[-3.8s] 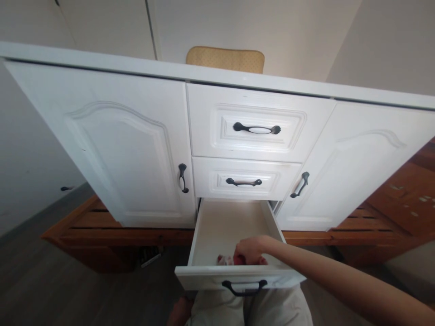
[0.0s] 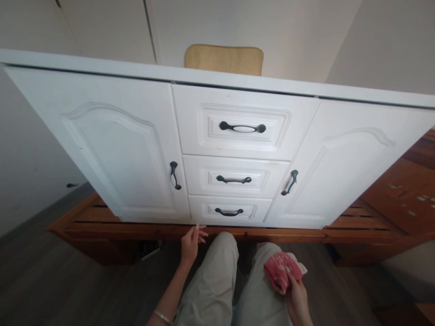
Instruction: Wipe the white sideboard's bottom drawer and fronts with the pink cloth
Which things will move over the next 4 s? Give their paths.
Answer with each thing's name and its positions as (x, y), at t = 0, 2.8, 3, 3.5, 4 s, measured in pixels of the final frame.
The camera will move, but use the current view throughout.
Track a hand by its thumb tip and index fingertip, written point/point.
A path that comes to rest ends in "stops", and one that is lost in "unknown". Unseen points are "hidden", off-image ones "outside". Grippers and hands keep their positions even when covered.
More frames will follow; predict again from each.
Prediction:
pink and white cloth: (283, 271) (276, 258) stops
left hand: (198, 227)/(204, 228) (184, 266)/(191, 270) (202, 236)/(207, 237) (229, 219)/(231, 213) (228, 224)/(226, 202)
right hand: (286, 264)/(288, 261) (282, 265)/(279, 260) stops

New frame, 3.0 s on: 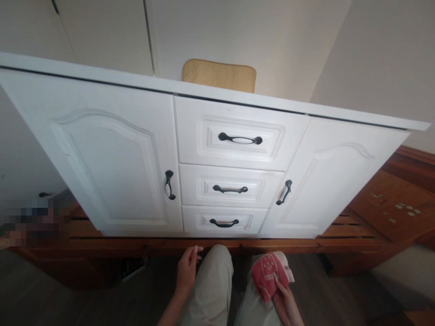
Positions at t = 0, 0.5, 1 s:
left hand: (195, 250)/(201, 252) (224, 231)/(226, 224) (223, 236)/(222, 212)

